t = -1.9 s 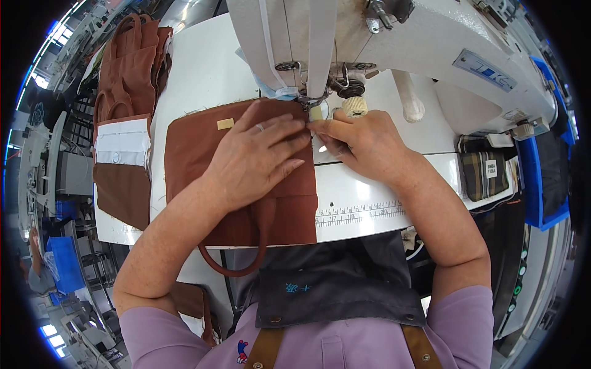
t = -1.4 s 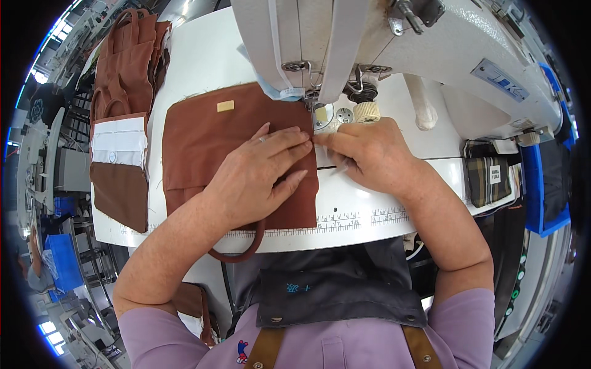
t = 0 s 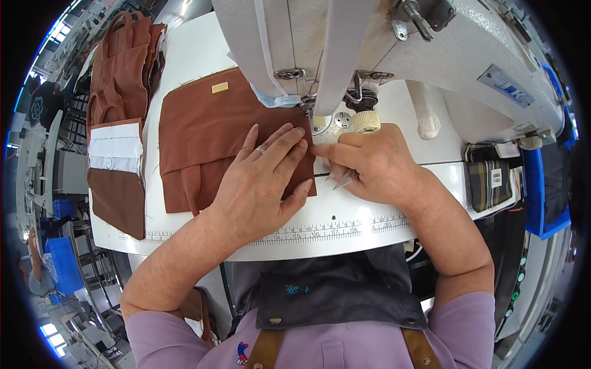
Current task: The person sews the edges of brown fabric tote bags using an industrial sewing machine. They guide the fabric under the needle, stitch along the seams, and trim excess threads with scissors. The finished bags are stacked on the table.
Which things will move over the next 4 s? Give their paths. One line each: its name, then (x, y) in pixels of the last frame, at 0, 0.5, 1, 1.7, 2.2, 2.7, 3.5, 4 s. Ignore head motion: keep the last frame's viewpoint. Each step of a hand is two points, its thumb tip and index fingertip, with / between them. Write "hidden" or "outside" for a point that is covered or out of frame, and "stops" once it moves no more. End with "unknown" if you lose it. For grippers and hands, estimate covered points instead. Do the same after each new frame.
brown tote bag with gold label: (231, 143) (231, 123) (210, 112) (213, 166) (231, 191) (209, 215) (177, 292) (187, 306)
metal thread snips: (347, 178) (338, 154) (322, 147) (310, 145) (351, 134) (375, 112) (384, 115) (366, 132)
left hand: (296, 180)/(303, 144) (293, 148)/(300, 125) (275, 124)/(279, 112) (259, 219)/(266, 182) (162, 245)/(152, 246) (140, 266)/(153, 261) (152, 318)/(145, 323) (129, 135)/(116, 129)
right hand: (332, 166)/(323, 153) (331, 148)/(321, 130) (323, 139)/(325, 130) (315, 139)/(317, 130) (343, 134)/(327, 122) (359, 112)/(346, 100) (362, 113)/(347, 101) (352, 130)/(334, 119)

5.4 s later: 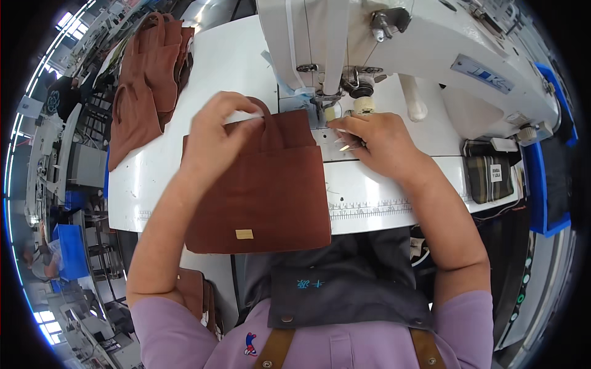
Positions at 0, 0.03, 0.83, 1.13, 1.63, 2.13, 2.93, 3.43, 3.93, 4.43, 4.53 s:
brown tote bag with gold label: (259, 186) (259, 187) (252, 183) (252, 182) (251, 184) (250, 184) (251, 183) (254, 166) (255, 153) stops
metal thread snips: (353, 143) (352, 145) (343, 152) (351, 144) (340, 151) (342, 142) (349, 140) hidden hidden hidden hidden
left hand: (251, 123)/(248, 109) (267, 132)/(265, 118) (310, 166)/(305, 159) (307, 162)/(302, 157) (307, 158)/(302, 152) (311, 155)/(304, 151) (307, 173)/(312, 151) (308, 145)/(312, 128) (310, 128)/(311, 111) stops
right hand: (343, 139)/(335, 128) (344, 140)/(337, 129) (343, 158)/(341, 151) (351, 157)/(345, 150) (349, 154)/(346, 149) (339, 150)/(342, 145) (349, 153)/(342, 146) (347, 129)/(341, 121) (340, 115)/(345, 106) (335, 113)/(339, 104) (340, 115)/(348, 105)

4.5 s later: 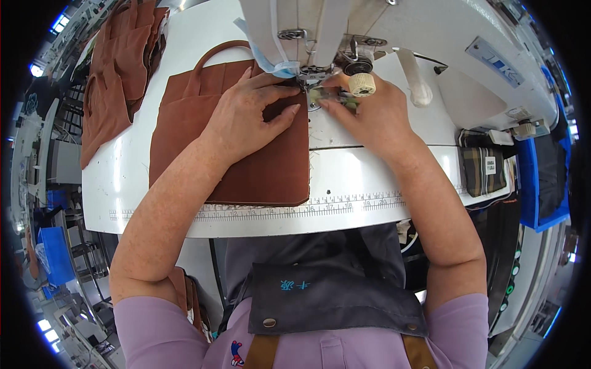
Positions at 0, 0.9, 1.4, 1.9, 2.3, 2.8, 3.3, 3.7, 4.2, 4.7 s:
brown tote bag with gold label: (229, 137) (231, 128) (231, 131) (236, 132) (233, 130) (227, 125) (229, 106) stops
metal thread snips: hidden (346, 98) (319, 110) (328, 109) (333, 127) (339, 148) (337, 129) (343, 135) (340, 147) (341, 145)
left hand: (291, 109)/(294, 90) (304, 121)/(294, 110) (283, 135)/(277, 134) (291, 141)/(297, 125) (299, 165)/(299, 121) (300, 164)/(302, 123) (302, 133)/(300, 97) (292, 156)/(296, 136) (286, 154)/(294, 143) (289, 155)/(294, 146)
right hand: (327, 98)/(336, 88) (335, 104)/(342, 91) (325, 120)/(327, 112) (335, 127)/(333, 122) (335, 123)/(335, 113) (330, 140)/(315, 122) (324, 120)/(317, 101) (325, 125)/(323, 116) (322, 142)/(317, 129) (325, 141)/(320, 130)

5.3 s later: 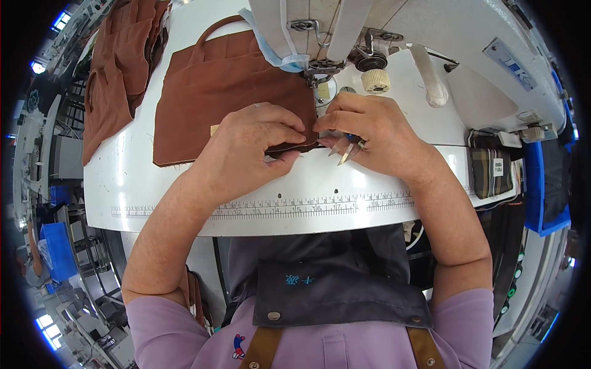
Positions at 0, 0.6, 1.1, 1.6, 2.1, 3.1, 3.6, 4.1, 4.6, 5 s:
brown tote bag with gold label: (233, 98) (231, 97) (229, 96) (229, 95) (230, 94) (226, 61) (220, 73) (212, 82) (229, 155) (230, 155)
metal thread snips: (348, 146) (347, 148) (341, 155) (336, 161) (348, 164) (341, 120) stops
left hand: (288, 151)/(297, 141) (289, 144)/(292, 135) (289, 141)/(296, 135) (283, 148)/(301, 135) (281, 158)/(306, 145) (268, 89)/(298, 85) (275, 98)/(299, 93) (270, 102)/(297, 87) (289, 146)/(307, 105) (292, 143)/(308, 102)
right hand: (330, 139)/(323, 129) (328, 139)/(320, 126) (323, 136)/(317, 126) (324, 144)/(322, 138) (327, 156)/(330, 146) (334, 119)/(322, 95) (336, 121)/(324, 95) (330, 119)/(321, 94) stops

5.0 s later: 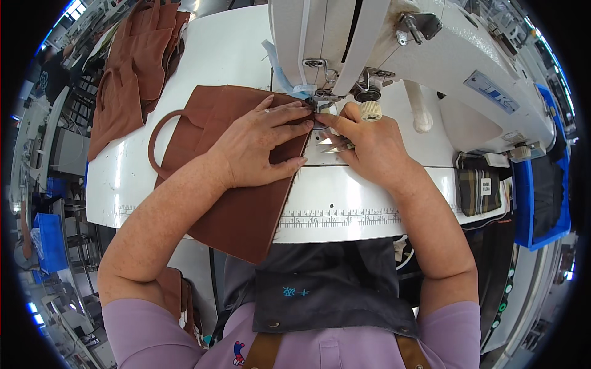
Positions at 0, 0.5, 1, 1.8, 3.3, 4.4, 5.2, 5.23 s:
brown tote bag with gold label: (235, 168) (240, 178) (242, 186) (240, 184) (237, 185) (248, 181) (251, 139) (250, 136)
metal thread snips: (338, 144) (345, 132) (331, 268) (312, 256) (299, 283) (319, 294) (331, 220) (330, 217)
left hand: (293, 161)/(309, 124) (306, 156)/(312, 118) (284, 265)/(295, 212) (277, 262)/(280, 247) (234, 235)/(248, 217) (293, 210)/(312, 176) (301, 142)/(310, 119) (301, 139)/(309, 117)
right hand: (328, 142)/(321, 119) (340, 131)/(336, 122) (307, 264)/(306, 252) (282, 261)/(296, 271) (293, 256)/(287, 250) (314, 267)/(310, 261) (324, 207)/(329, 201) (325, 203)/(329, 198)

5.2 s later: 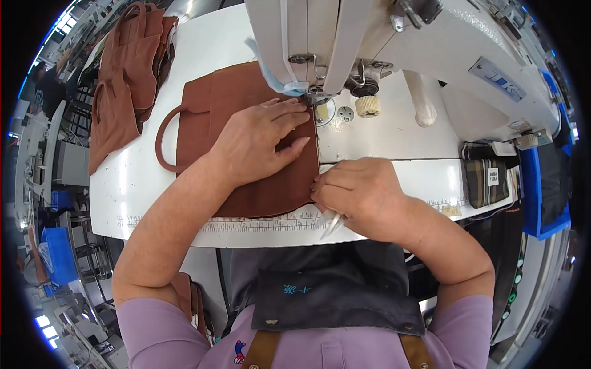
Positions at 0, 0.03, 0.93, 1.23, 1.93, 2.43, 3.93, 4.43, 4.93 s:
brown tote bag with gold label: (248, 141) (246, 138) (242, 93) (240, 94) (232, 82) (227, 89) (237, 179) stops
metal thread snips: (335, 220) (334, 216) (339, 162) (340, 161) (335, 139) (340, 136) (333, 135) (340, 125) (328, 119)
left hand: (301, 141)/(307, 116) (300, 137)/(306, 114) (287, 100)/(288, 92) (292, 155)/(301, 143) (294, 125)/(300, 116) (296, 124)/(303, 110) (300, 148)/(308, 119) (303, 145)/(305, 115) (301, 138)/(290, 133)
right hand: (328, 206)/(332, 201) (328, 202)/(332, 197) (323, 146)/(319, 139) (326, 148)/(325, 140) (326, 131)/(322, 119) (329, 129)/(325, 114) (330, 133)/(317, 113) (333, 127)/(332, 104) (330, 122)/(335, 116)

